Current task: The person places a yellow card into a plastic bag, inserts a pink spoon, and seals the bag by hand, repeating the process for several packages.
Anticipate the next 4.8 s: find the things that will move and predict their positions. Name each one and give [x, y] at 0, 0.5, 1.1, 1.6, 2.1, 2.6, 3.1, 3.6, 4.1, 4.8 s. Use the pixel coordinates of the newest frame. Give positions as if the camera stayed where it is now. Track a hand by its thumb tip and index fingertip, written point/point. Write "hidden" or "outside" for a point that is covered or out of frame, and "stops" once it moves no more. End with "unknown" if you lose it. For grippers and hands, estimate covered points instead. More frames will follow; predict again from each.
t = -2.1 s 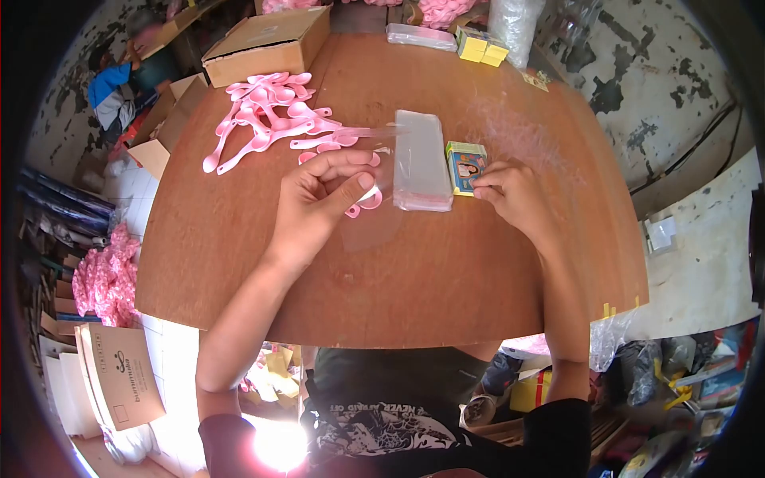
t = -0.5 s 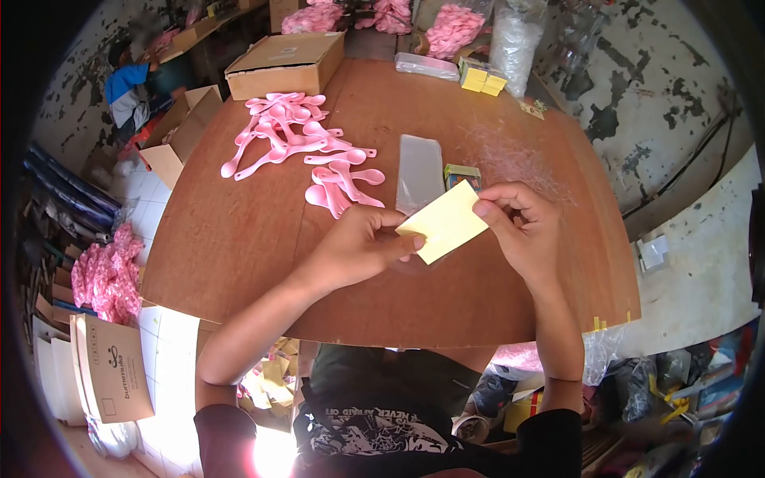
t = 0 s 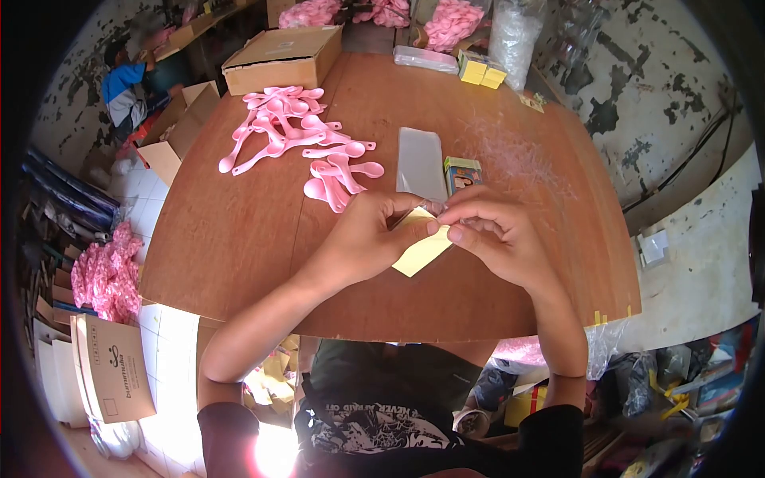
yellow card with printed front: [420, 244] [415, 254] [356, 321] [360, 299] [368, 303] [378, 296] [388, 319] [394, 322] [397, 313] [409, 301]
clear plastic bag: [416, 240] [425, 244] [357, 288] [363, 269] [375, 276] [387, 261] [398, 288] [412, 296] [411, 275] [445, 238]
pink plastic spoon: hidden hidden [342, 175] [451, 201] [418, 206] [399, 232] [407, 274] [417, 303] [419, 279] [445, 244]
left hand: [437, 224]/[440, 216] [437, 227]/[442, 198] [365, 291]/[359, 256] [370, 269]/[363, 233] [384, 274]/[382, 226] [374, 240]/[387, 232] [391, 259]/[400, 231] [391, 291]/[411, 269] [376, 263]/[384, 225] [414, 279]/[366, 185]
right hand: [453, 223]/[446, 214] [428, 252]/[419, 244] [358, 186]/[354, 176] [468, 154]/[458, 152] [449, 171]/[441, 169] [413, 200]/[414, 194] [414, 236]/[414, 227] [443, 258]/[441, 254] [566, 180]/[565, 177] [474, 212]/[474, 205]

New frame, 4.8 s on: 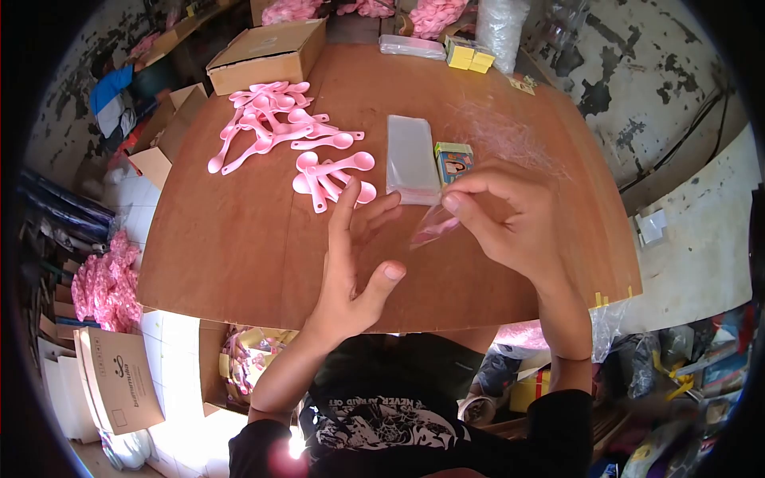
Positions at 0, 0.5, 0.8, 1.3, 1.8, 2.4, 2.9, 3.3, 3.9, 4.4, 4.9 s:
yellow card with printed front: [404, 291] [411, 283] [395, 291] [386, 290] [381, 290] [378, 284] [299, 380] hidden hidden hidden hidden
clear plastic bag: [435, 223] [413, 258] [396, 255] [386, 275] [382, 279] [378, 273] [302, 373] hidden hidden hidden hidden
pink plastic spoon: [435, 229] [417, 255] [398, 260] [386, 257] [383, 256] [382, 252] hidden hidden hidden hidden hidden
left hand: [404, 267]/[352, 173] [412, 273]/[400, 216] [391, 268]/[381, 227] [358, 242]/[366, 229] [348, 252]/[362, 244] [366, 267]/[358, 234] [296, 370]/[297, 344] [246, 352]/[235, 349] [289, 352]/[284, 341] [399, 385]/[412, 374] [469, 424]/[496, 432]
right hand: [464, 195]/[464, 188] [445, 200]/[434, 192] [406, 244]/[400, 236] [408, 238]/[399, 230] [416, 246]/[401, 244] [398, 264]/[399, 246] [392, 377]/[373, 395] [395, 392]/[391, 381] [449, 295]/[446, 282] [423, 181]/[423, 179] [416, 188]/[418, 181]

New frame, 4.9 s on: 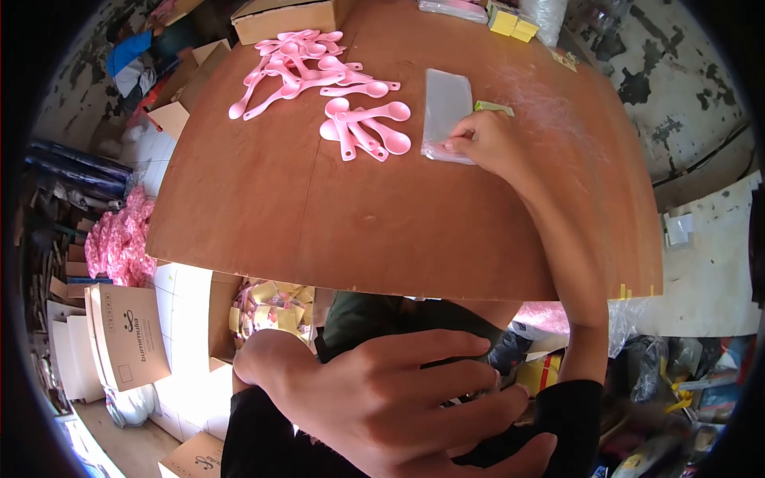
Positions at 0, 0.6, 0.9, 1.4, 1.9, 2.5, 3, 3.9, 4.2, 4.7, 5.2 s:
yellow card with printed front: [498, 128] [498, 128] [498, 128] [497, 128] [515, 122] [463, 176] [466, 180] [393, 261] [372, 283] [364, 277] [391, 264]
clear plastic bag: [448, 115] [449, 114] [447, 201] [451, 233] [414, 211] [421, 219] [426, 216] [443, 223] [382, 238] [371, 230] [401, 217]
pink plastic spoon: [377, 112] [377, 112] [377, 112] [377, 112] [377, 112] [377, 112] [377, 112] [377, 112] [377, 112] [361, 88] [465, 117]
left hand: [504, 415]/[537, 430] [453, 351]/[487, 344] [421, 212]/[428, 185] [430, 233]/[427, 222] [402, 195]/[392, 168] [426, 208]/[419, 166] [428, 211]/[416, 164] [450, 238]/[456, 191] [393, 251]/[384, 210] [383, 241]/[369, 200] [409, 233]/[394, 185]
right hand: [454, 144]/[457, 137] [463, 121]/[465, 122] [457, 192]/[460, 194] [509, 148]/[508, 134] [551, 119]/[546, 117] [501, 150]/[503, 138] [505, 154]/[507, 143] [455, 253]/[440, 235] [405, 128]/[397, 117] [398, 97]/[382, 80] [464, 110]/[495, 50]

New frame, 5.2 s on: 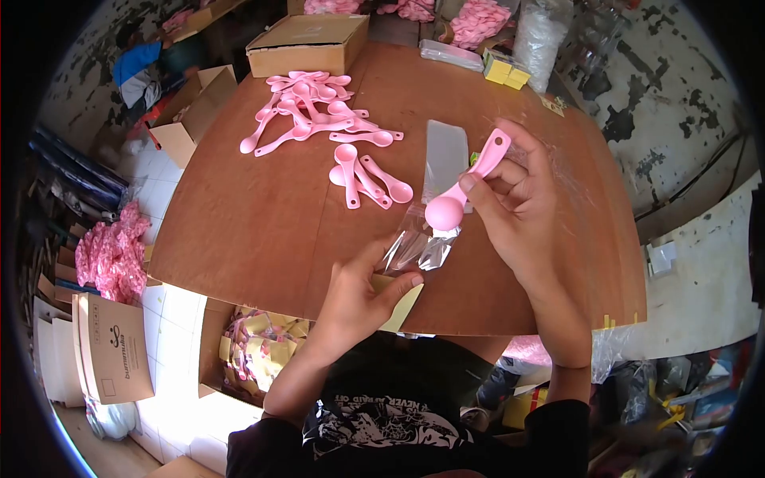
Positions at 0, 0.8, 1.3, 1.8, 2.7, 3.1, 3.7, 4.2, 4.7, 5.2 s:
yellow card with printed front: [399, 302] [411, 305] [418, 311] [425, 318] [445, 305] [451, 280] [425, 291] [417, 288] [418, 295] [419, 296]
clear plastic bag: [411, 263] [414, 270] [447, 216] [441, 289] [467, 277] [465, 257] [429, 255] [419, 262] [419, 282] [419, 279]
pink plastic spoon: [470, 179] [424, 255] [440, 219] [427, 291] [442, 284] [449, 261] [418, 251] [411, 255] stops
left hand: [415, 276]/[404, 233] [430, 277]/[407, 212] [429, 257]/[400, 187] [430, 253]/[440, 237] [431, 256]/[438, 235] [442, 235]/[448, 224] [428, 251]/[428, 228] [403, 237]/[412, 227] [388, 247]/[407, 243] [407, 266]/[407, 248]
right hand: [470, 174]/[497, 121] [435, 230]/[427, 212] [473, 207]/[467, 193] [459, 242]/[458, 231] [602, 183]/[599, 180] [509, 249]/[511, 214] [456, 241]/[449, 228] [448, 243]/[443, 230] [447, 246]/[438, 241] [438, 262]/[436, 240]

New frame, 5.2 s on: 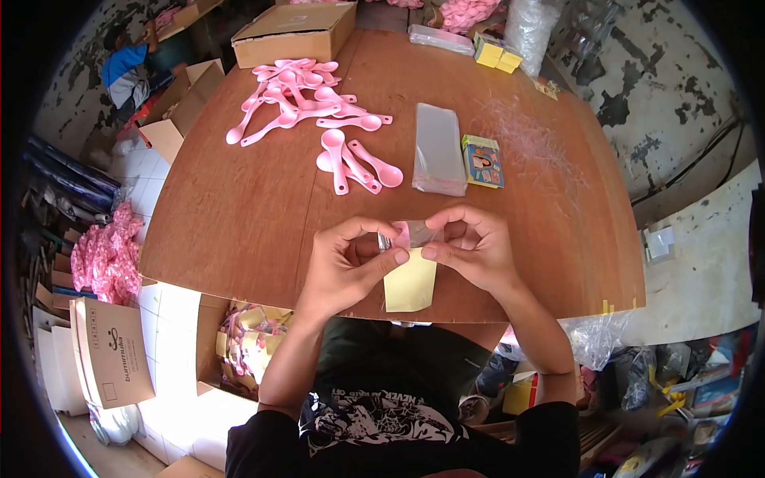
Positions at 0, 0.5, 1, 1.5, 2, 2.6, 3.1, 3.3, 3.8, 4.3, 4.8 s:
yellow card with printed front: [410, 282] [279, 347] hidden hidden hidden hidden hidden hidden hidden hidden hidden
clear plastic bag: [410, 264] [289, 342] hidden hidden hidden hidden hidden hidden hidden hidden hidden
yellow card with printed front: [483, 163] [483, 163] [483, 163] [483, 163] [483, 163] [483, 163] [483, 159] [484, 161] [463, 178] [428, 246] [422, 268]
clear plastic bag: hidden [438, 145] [437, 148] [436, 150] [439, 149] [444, 148] [416, 201] [401, 213] [420, 262] [421, 253] [419, 262]
left hand: [397, 251]/[396, 232] [291, 343]/[296, 321] [411, 386]/[428, 369] [498, 398]/[526, 397] [423, 256]/[433, 234] [423, 196]/[436, 163] [422, 191]/[417, 170] [400, 183]/[400, 168] [433, 233]/[436, 225] [444, 233]/[447, 224] [445, 230]/[453, 205]
right hand: [429, 246]/[426, 223] [453, 208]/[450, 202] [449, 169]/[449, 166] [449, 174]/[447, 170] [452, 168]/[449, 167] [472, 154]/[473, 153] [490, 179]/[490, 166] [496, 174]/[495, 163] [507, 160]/[500, 154] [456, 215]/[453, 208] [452, 247]/[447, 238]

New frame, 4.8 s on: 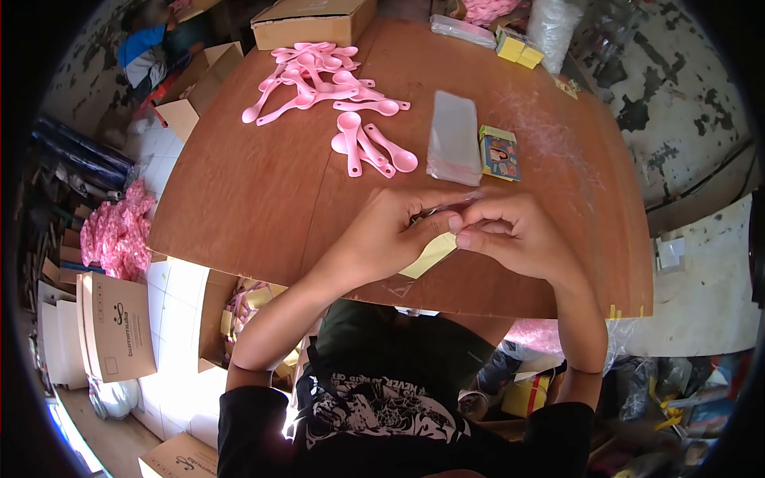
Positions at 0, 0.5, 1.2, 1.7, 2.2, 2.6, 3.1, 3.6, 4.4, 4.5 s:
yellow card with printed front: [430, 253] [411, 242] [376, 270] [374, 259] [394, 263] [449, 167] [416, 265] [429, 296] [438, 273] [439, 268]
clear plastic bag: [428, 245] [426, 227] [389, 236] [385, 226] [405, 225] [470, 151] [425, 230] [445, 261] [463, 243] [460, 242]
pink plastic spoon: [391, 147] [391, 147] [394, 142] [447, 100] [416, 185] [476, 143] [414, 232] [422, 234] [436, 237] [438, 238]
left hand: [456, 215]/[466, 191] [446, 235]/[454, 199] [389, 254]/[388, 215] [391, 242]/[386, 199] [413, 239]/[404, 192] [415, 235]/[385, 164] [425, 203]/[423, 167] [436, 236]/[444, 205] [421, 218]/[431, 201] [431, 209]/[440, 199]
right hand: [463, 233]/[459, 224] [447, 243]/[433, 237] [397, 138]/[397, 134] [440, 98]/[450, 56] [432, 153]/[437, 131] [486, 129]/[479, 120] [468, 186]/[455, 171] [465, 212]/[466, 202] [584, 168]/[587, 158] [574, 167]/[579, 152]

